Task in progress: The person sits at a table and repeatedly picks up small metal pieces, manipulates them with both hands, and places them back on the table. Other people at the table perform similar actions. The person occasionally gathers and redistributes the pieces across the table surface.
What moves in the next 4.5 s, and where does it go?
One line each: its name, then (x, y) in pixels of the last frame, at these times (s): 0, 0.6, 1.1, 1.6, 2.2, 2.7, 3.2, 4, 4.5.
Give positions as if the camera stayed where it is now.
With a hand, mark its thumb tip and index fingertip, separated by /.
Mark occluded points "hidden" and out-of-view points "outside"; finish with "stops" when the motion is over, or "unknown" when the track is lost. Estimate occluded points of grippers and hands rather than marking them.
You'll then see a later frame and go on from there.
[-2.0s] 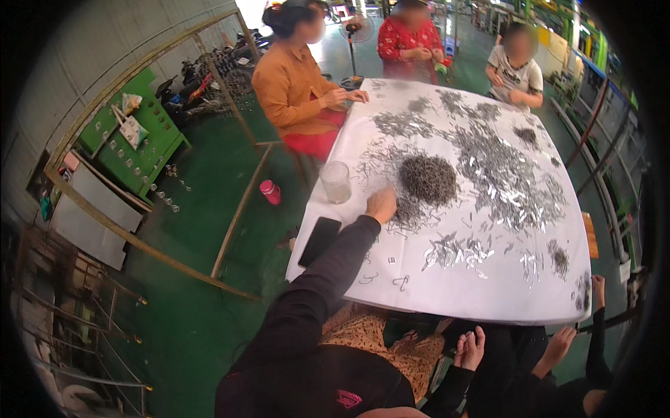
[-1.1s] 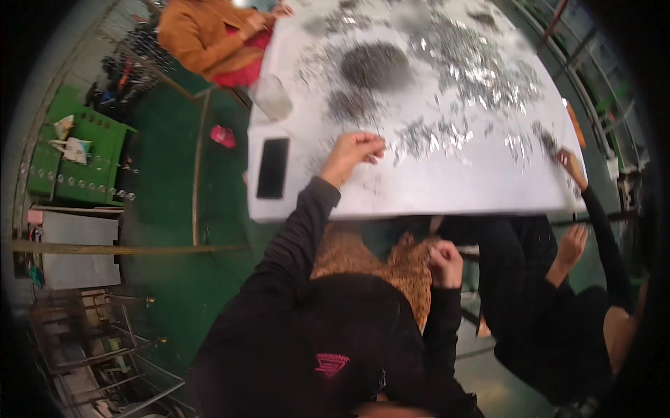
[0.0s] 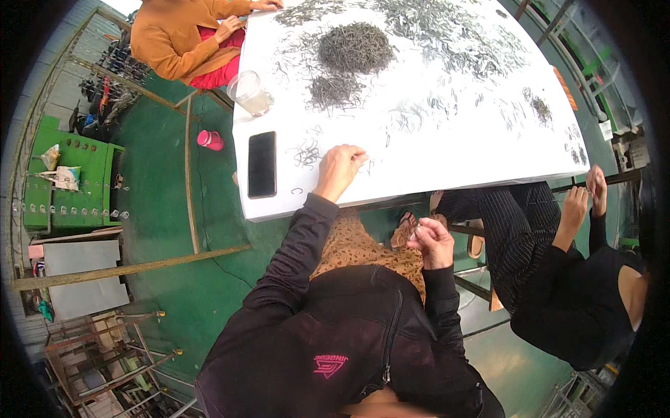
small bundle of metal hooks and strips: (415, 230) (427, 227) (440, 214) (436, 211) (424, 211) (438, 191) (435, 195) (445, 200) (443, 203)
left hand: (361, 154)/(359, 151) (370, 130)/(371, 127) (435, 214)/(437, 209) (429, 209)/(431, 207) (420, 211)/(419, 208) (430, 196)/(429, 191) (427, 199)/(427, 195) (329, 118)/(328, 118) (407, 169)/(407, 164)
right hand: (419, 230)/(421, 221) (432, 229)/(434, 216) (442, 220)/(447, 210) (432, 220)/(437, 207) (458, 139)/(455, 130) (448, 184)/(455, 161) (443, 192)/(453, 173) (449, 200)/(455, 191) (445, 207)/(449, 200)

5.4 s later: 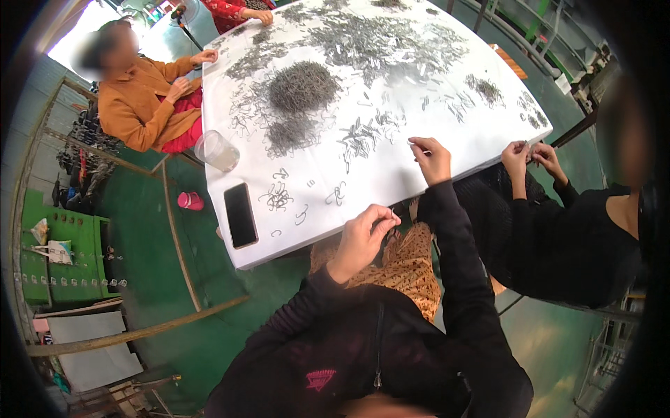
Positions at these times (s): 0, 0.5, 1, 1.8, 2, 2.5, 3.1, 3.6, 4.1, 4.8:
small bundle of metal hooks and strips: (396, 218) (389, 217) (401, 205) (409, 207) (420, 209) (413, 214) (400, 218) (399, 216) (396, 212) (381, 225)
left hand: (392, 220)/(392, 218) (387, 220)/(386, 217) (396, 215)/(395, 210) (309, 143)/(308, 140) (308, 146)/(308, 144) (305, 141)/(307, 137) (386, 214)/(387, 210) (392, 219)/(391, 215) (383, 214)/(385, 212) (376, 226)/(376, 223)
right hand: (416, 150)/(413, 142) (406, 159)/(401, 153) (410, 201)/(408, 193) (417, 206)/(416, 198) (424, 209)/(424, 201) (417, 214)/(417, 203) (406, 222)/(406, 213) (406, 225)/(405, 217) (404, 212)/(403, 203) (377, 157)/(367, 144)

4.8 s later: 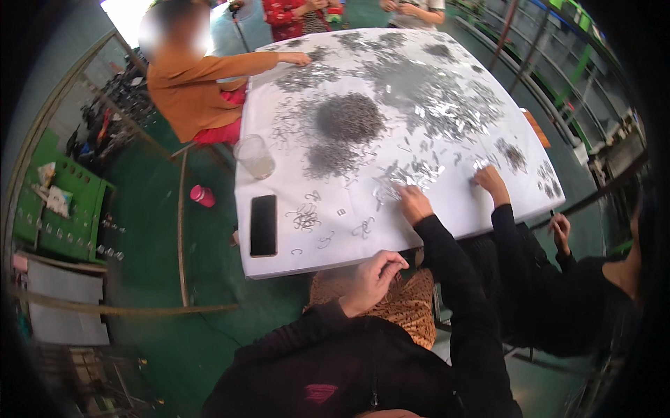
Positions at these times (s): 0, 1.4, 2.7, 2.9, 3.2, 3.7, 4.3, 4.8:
small bundle of metal hooks and strips: (404, 264) (433, 262) (435, 260) (434, 256) (426, 264) (415, 266) (426, 255) (424, 257)
left hand: (399, 265)/(400, 262) (367, 199)/(366, 196) (429, 263)/(429, 256) (426, 261)/(426, 258) (419, 265)/(419, 262) (408, 267)/(409, 264) (416, 260)/(416, 256) (415, 262)/(415, 256)
right hand: (405, 200)/(399, 187) (436, 262)/(439, 253) (431, 266)/(438, 253) (453, 257)/(464, 240) (438, 184)/(438, 174) (426, 186)/(426, 182) (432, 249)/(433, 239) (431, 257)/(435, 247)

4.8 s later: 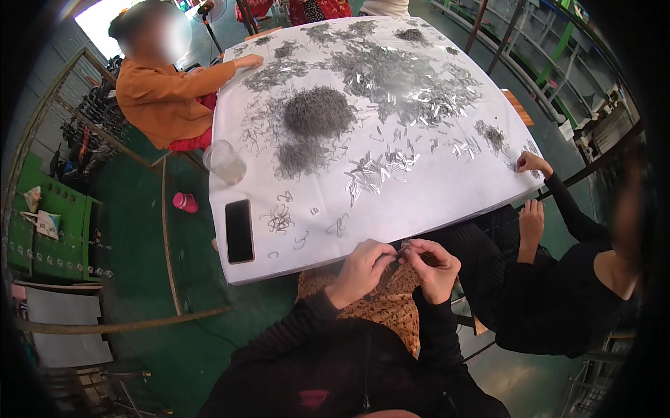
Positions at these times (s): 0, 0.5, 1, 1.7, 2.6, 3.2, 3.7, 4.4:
small bundle of metal hooks and strips: (401, 253) (402, 258) (411, 281) (411, 258) (415, 263) (405, 270) (406, 254) (421, 253)
left hand: (392, 258)/(391, 252) (325, 157)/(325, 156) (338, 152)/(336, 154) (402, 256)/(404, 251) (409, 263)/(409, 260) (397, 271)/(396, 268) (399, 258)/(399, 254) (361, 204)/(359, 192)
right hand: (407, 252)/(410, 242) (407, 258)/(409, 252) (411, 282)/(412, 277) (413, 264)/(414, 258) (417, 269)/(421, 257) (398, 175)/(394, 169) (416, 235)/(417, 218) (423, 254)/(428, 247)

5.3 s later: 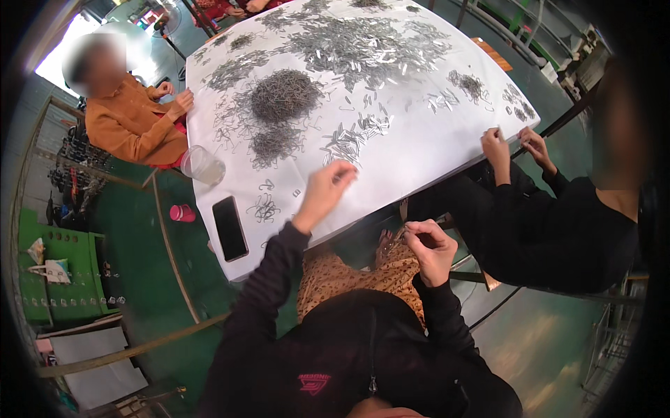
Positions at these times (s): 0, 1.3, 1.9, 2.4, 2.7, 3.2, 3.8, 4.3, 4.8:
small bundle of metal hooks and strips: (404, 229) (384, 232) (383, 210) (387, 202) (388, 207) (395, 220) (402, 224) (399, 226) (401, 231)
left hand: (352, 175)/(352, 172) (378, 230)/(378, 227) (379, 214)/(378, 210) (381, 207)/(380, 202) (373, 210)/(375, 199) (300, 139)/(299, 137) (297, 136)/(297, 134) (294, 140)/(294, 137) (258, 164)/(261, 161)
right hand: (407, 233)/(408, 225) (359, 136)/(357, 131) (388, 187)/(384, 177) (394, 201)/(394, 188) (396, 205)/(398, 197) (403, 220)/(402, 212) (407, 228)/(408, 219) stops

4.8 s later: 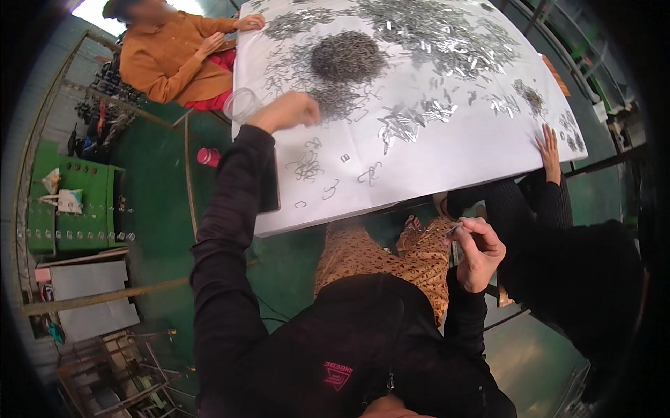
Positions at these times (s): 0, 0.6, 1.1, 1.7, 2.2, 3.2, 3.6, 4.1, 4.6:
small bundle of metal hooks and strips: (452, 229) (450, 220) (439, 215) (454, 210) (448, 213) (429, 210) (443, 192) stops
left hand: (309, 123)/(312, 120) (361, 116)/(357, 115) (400, 143)/(403, 139) (448, 213)/(447, 207) (439, 213)/(441, 210) (424, 209)/(424, 205) (437, 197)/(435, 192) (430, 192)/(431, 185) (429, 205)/(431, 196)
right hand: (461, 230)/(464, 221) (455, 224)/(460, 213) (443, 217)/(446, 207) (454, 218)/(457, 208) (481, 196)/(491, 178) (430, 146)/(429, 132) (449, 188)/(449, 178) (450, 189)/(453, 181) (447, 196)/(455, 180)

